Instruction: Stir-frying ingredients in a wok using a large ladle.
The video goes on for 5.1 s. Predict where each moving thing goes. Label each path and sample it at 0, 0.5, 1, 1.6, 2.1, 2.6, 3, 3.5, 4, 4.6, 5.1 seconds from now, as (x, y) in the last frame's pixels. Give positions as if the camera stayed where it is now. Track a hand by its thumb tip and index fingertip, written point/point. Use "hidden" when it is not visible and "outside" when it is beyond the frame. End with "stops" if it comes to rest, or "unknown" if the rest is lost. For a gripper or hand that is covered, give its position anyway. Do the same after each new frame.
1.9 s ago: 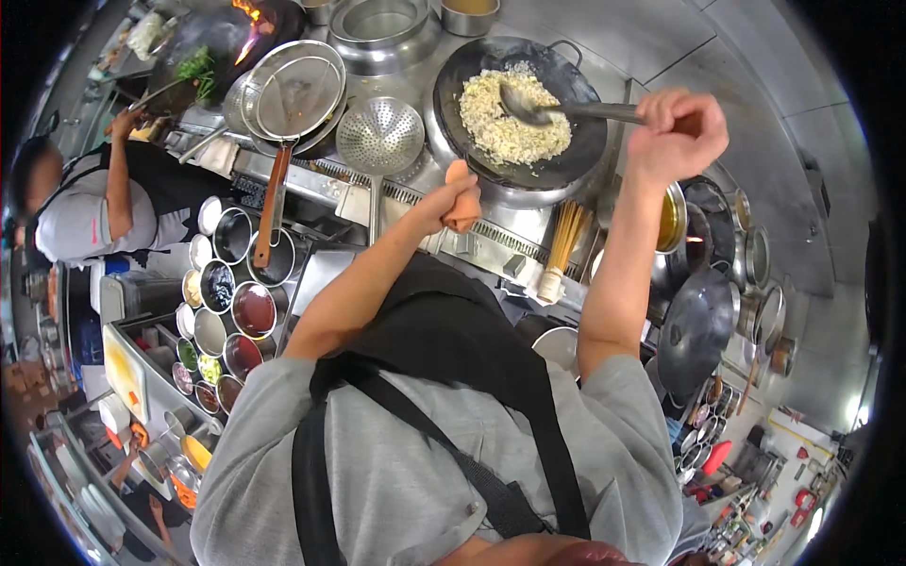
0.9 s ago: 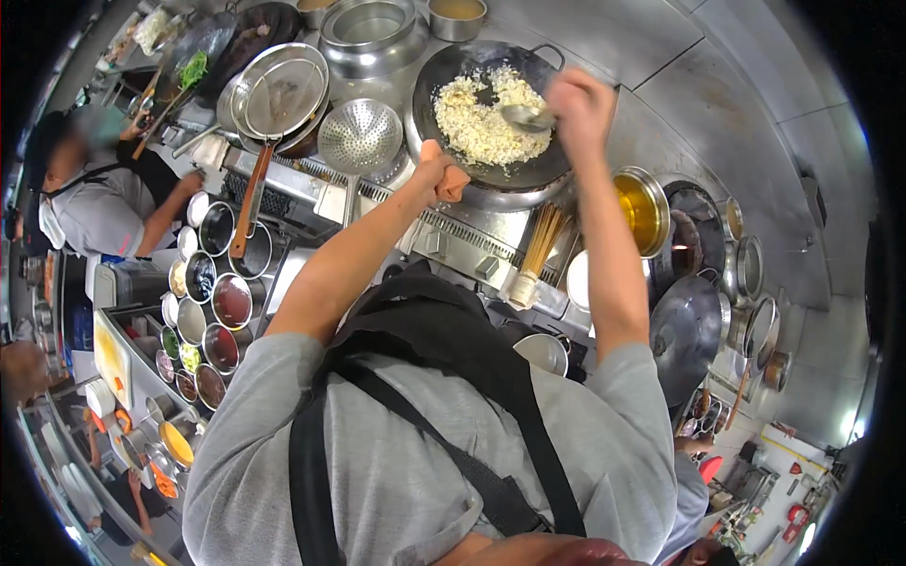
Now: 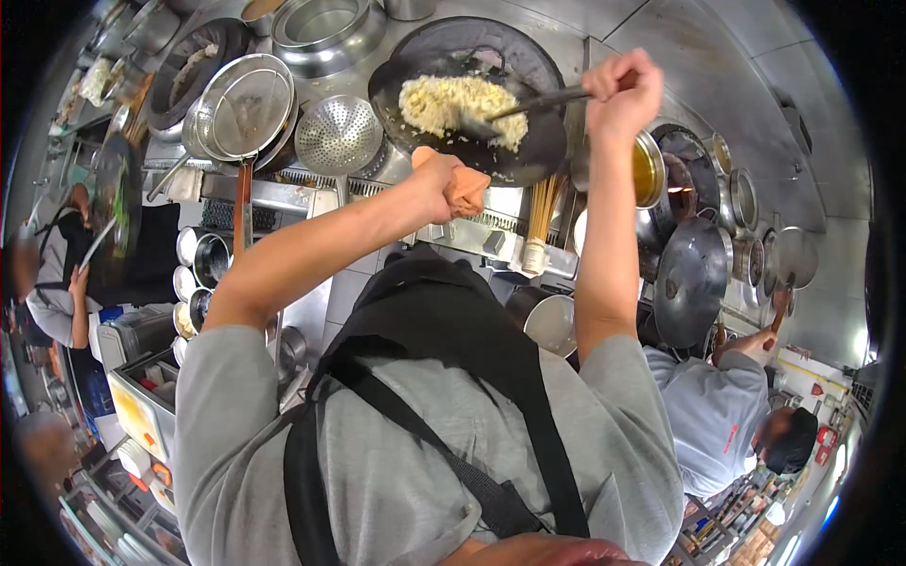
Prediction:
black wok: (467, 113) (474, 98) (475, 90) (474, 87) (477, 88) (482, 88) (478, 88) (478, 85) (477, 86) (479, 100) (474, 100)
long metal ladle with wooden grip: (541, 100) (519, 76) (489, 151) (495, 145) (484, 152) (484, 152) (484, 152) (489, 138) (491, 144) (526, 160) (534, 151)
orange cloth: (459, 184) (448, 175) (444, 165) (436, 161) (426, 165) (428, 163) (426, 165) (433, 161) (440, 159) (423, 194) (420, 193)
fried rice: (459, 108) (464, 98) (459, 87) (470, 90) (473, 92) (473, 92) (473, 92) (473, 92) (479, 81) (486, 71) (482, 62)
left hand: (461, 166)/(466, 170) (449, 155)/(455, 167) (444, 150)/(450, 154) (439, 137)/(443, 146) (430, 148)/(432, 153) (432, 145)/(435, 151) (430, 145)/(430, 150) (436, 143)/(438, 148) (442, 138)/(443, 144) (427, 180)/(430, 181) (422, 183)/(429, 185)
right hand: (640, 57)/(618, 77) outside/(567, 13) (512, 196)/(492, 202) (500, 193)/(501, 197) (485, 277)/(489, 255) (491, 267)/(498, 254) (493, 266)/(502, 255) (485, 182)/(487, 181) (507, 200)/(515, 189) (547, 231)/(555, 216) (557, 229)/(562, 222)

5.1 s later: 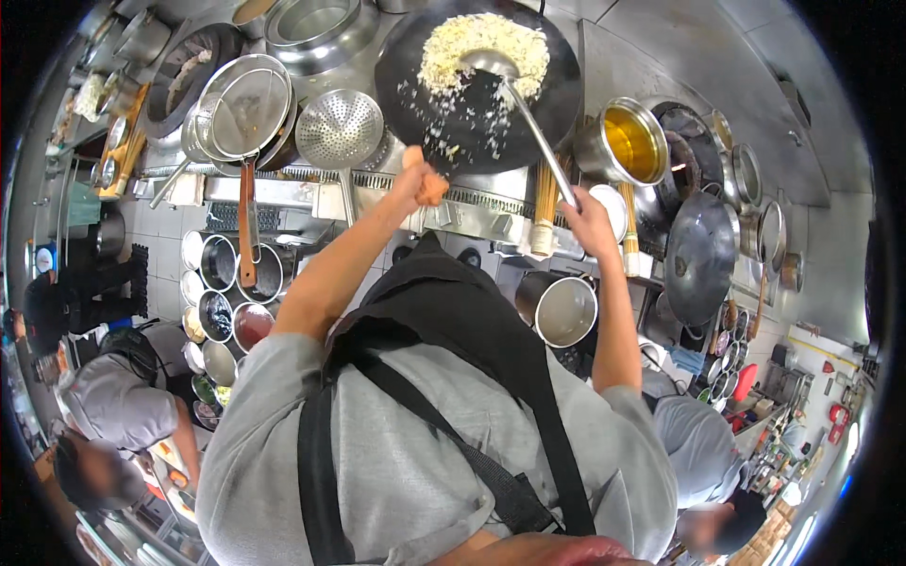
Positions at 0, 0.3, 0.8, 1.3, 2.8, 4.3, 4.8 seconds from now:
long metal ladle with wooden grip: (538, 136) (572, 123) (526, 94) (522, 85) (538, 155) (472, 80) (525, 104)
orange cloth: (428, 181) (442, 158) (451, 143) (453, 145) (438, 163) (441, 148) (443, 167)
fried rice: (483, 51) (475, 87) (470, 82) (477, 82) (462, 90) (463, 62) (477, 89)
left hand: (429, 171)/(436, 173) (444, 145)/(446, 147) (453, 127)/(454, 130) (456, 128)/(457, 130) (442, 152)/(445, 153) (438, 123)/(447, 133) (438, 148)/(449, 156)
right hand: (565, 211)/(569, 203) (582, 182)/(570, 183) (517, 117)/(512, 126) (519, 115)/(516, 126) (621, 200)/(582, 167) (496, 66)/(490, 72) (596, 68)/(598, 67)

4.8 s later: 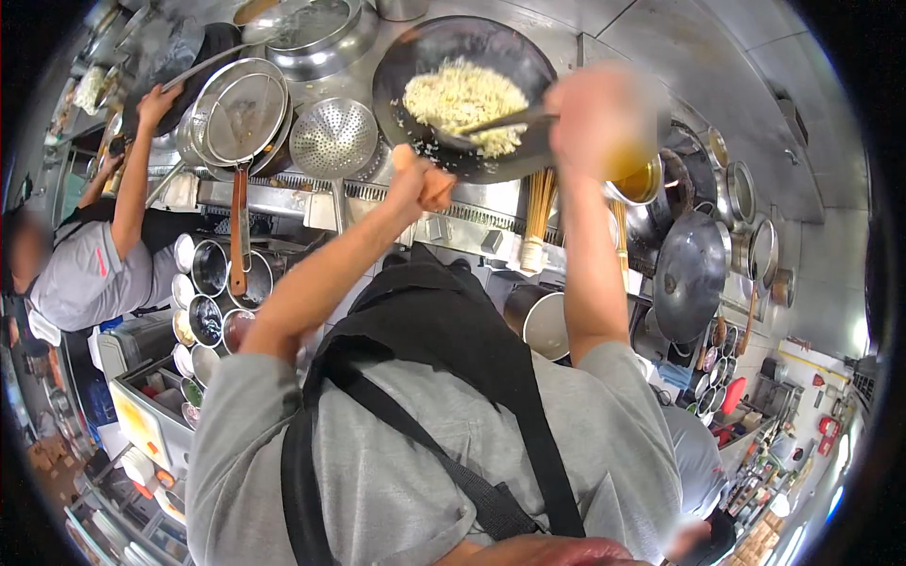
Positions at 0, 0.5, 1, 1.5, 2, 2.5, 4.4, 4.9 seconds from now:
black wok: (466, 102) (465, 98) (455, 88) (459, 86) (464, 87) (456, 95) (470, 89) (470, 89)
long metal ladle with wooden grip: (512, 120) (483, 45) (600, 20) (471, 58) (486, 96) (506, 92) (544, 76) (537, 62)
orange cloth: (430, 183) (416, 185) (431, 163) (433, 162) (433, 163) (435, 170) (507, 294) (506, 293)
fried rice: (464, 103) (464, 81) (415, 86) (446, 89) (451, 82) (442, 87) (461, 89) (481, 100)
left hand: (425, 163)/(437, 171) (419, 172)/(422, 176) (432, 146)/(435, 150) (434, 142)/(437, 147) (436, 144)/(438, 148) (435, 150)/(438, 153) (502, 302)/(504, 290) (496, 304)/(499, 288)
right hand: (586, 84)/(588, 84) outside unknown

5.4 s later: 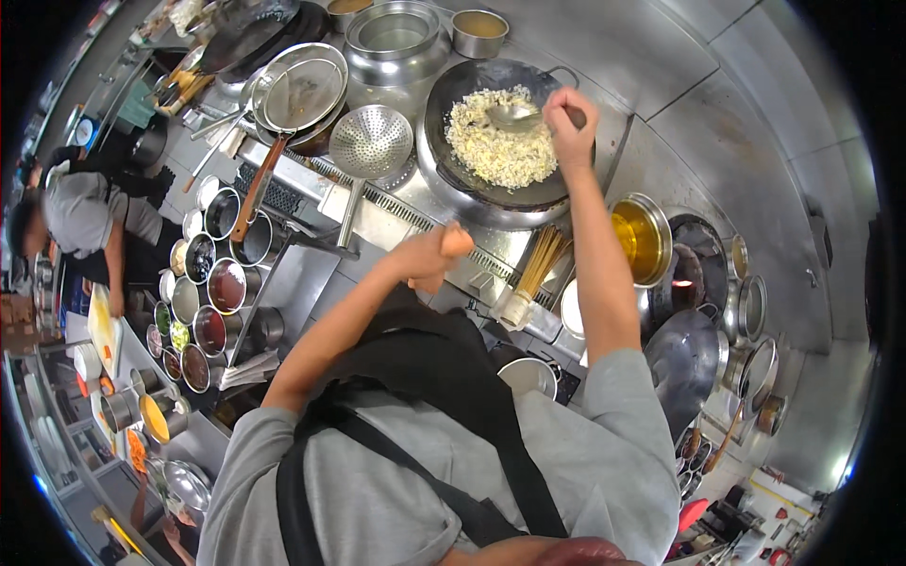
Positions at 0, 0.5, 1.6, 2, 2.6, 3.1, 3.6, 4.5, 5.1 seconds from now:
black wok: (507, 133) (499, 127) (493, 130) (494, 130) (500, 125) (500, 129) (500, 125) (482, 149) (492, 126)
long metal ladle with wooden grip: (538, 115) (455, 145) (512, 79) (558, 105) (514, 85) (518, 108) (454, 127) (528, 128) (562, 111)
orange cloth: (452, 246) (449, 192) (426, 204) (449, 196) (454, 189) (455, 194) (448, 188) (450, 225) (456, 191)
fried rice: (501, 141) (471, 103) (483, 111) (439, 97) (475, 111) (479, 123) (472, 98) (473, 115) (426, 107)
left hand: (455, 276)/(453, 247) (453, 163)/(457, 182) (435, 191)/(436, 202) (453, 183)/(456, 186) (461, 168)/(461, 173) (459, 175)/(460, 183) (458, 169)/(460, 175) (453, 200)/(456, 219) (460, 175)/(465, 180)
right hand: (564, 109)/(563, 114) (496, 140)/(503, 144) (569, 19)/(570, 24) (750, 70)/(711, 95) (577, 101)/(566, 105) (548, 99)/(542, 98) (479, 118)/(473, 127) (576, 89)/(576, 97) (809, 147)/(741, 150)

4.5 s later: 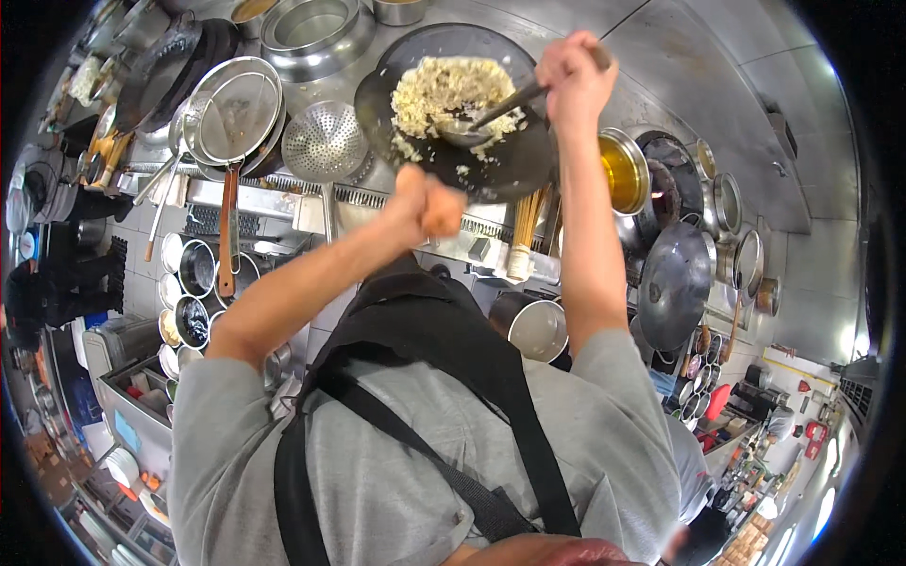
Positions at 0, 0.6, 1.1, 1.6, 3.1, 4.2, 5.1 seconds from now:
black wok: (456, 125) (454, 94) (461, 94) (454, 96) (464, 106) (462, 95) (465, 97)
long metal ladle with wooden grip: (512, 102) (568, 96) (499, 75) (477, 85) (501, 82) (480, 81) (516, 125)
orange cloth: (437, 205) (428, 167) (432, 168) (431, 170) (433, 184) (428, 171) (427, 169)
fried rice: (452, 99) (414, 109) (449, 106) (444, 105) (448, 105) (455, 100) (483, 97)
left hand: (432, 179)/(443, 198) (428, 150)/(433, 154) (434, 149)/(437, 154) (433, 150)/(432, 153) (439, 164)/(440, 172) (428, 150)/(428, 155) (428, 151)/(435, 157)
right hand: (553, 54)/(557, 63) (808, 143)/(749, 139) (605, 76)/(584, 85) (516, 78)/(511, 78) (531, 17)/(539, 24) (529, 99)/(516, 97) (551, 84)/(557, 94)

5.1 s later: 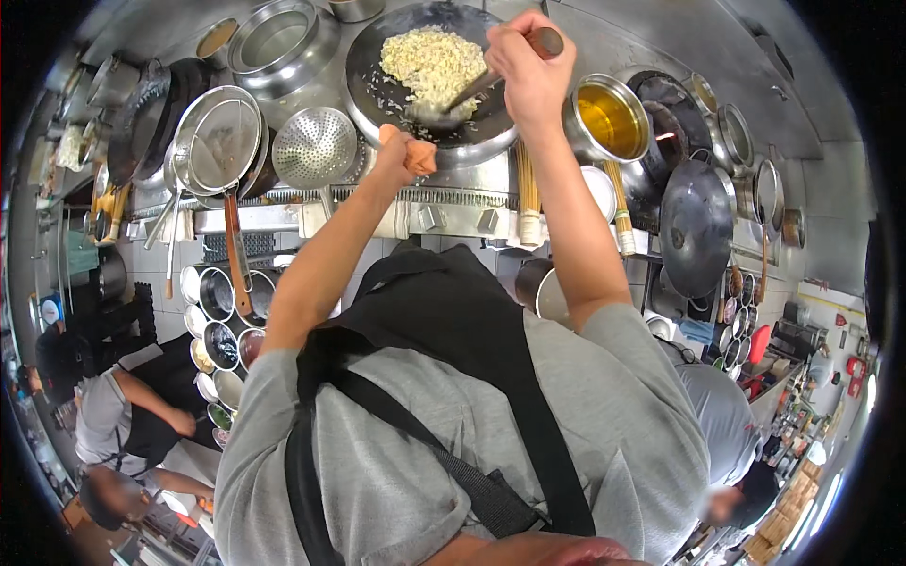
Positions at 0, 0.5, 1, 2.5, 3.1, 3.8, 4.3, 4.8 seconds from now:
black wok: (436, 74) (413, 103) (422, 99) (444, 74) (430, 74) (419, 91) (430, 80) (414, 87)
long metal ladle with wooden grip: (474, 88) (450, 63) (469, 74) (492, 94) (487, 171) (504, 165) (513, 118) (454, 139)
orange cloth: (415, 153) (404, 223) (410, 215) (439, 140) (421, 149) (412, 179) (415, 161) (385, 227)
fried rice: (433, 68) (404, 48) (384, 56) (435, 86) (423, 82) (415, 86) (425, 92) (415, 95)
left hand: (412, 135)/(420, 139) (406, 200)/(420, 202) (410, 194)/(413, 198) (437, 127)/(432, 131) (414, 130)/(418, 135) (408, 165)/(413, 166) (413, 150)/(415, 148) (388, 209)/(397, 209)
right hand: (501, 37)/(509, 45) (460, 55)/(473, 69) (614, 72)/(532, 88) (492, 123)/(495, 122) (532, 233)/(534, 215) (561, 234)/(561, 224) (537, 208)/(535, 201) (484, 204)/(466, 217)

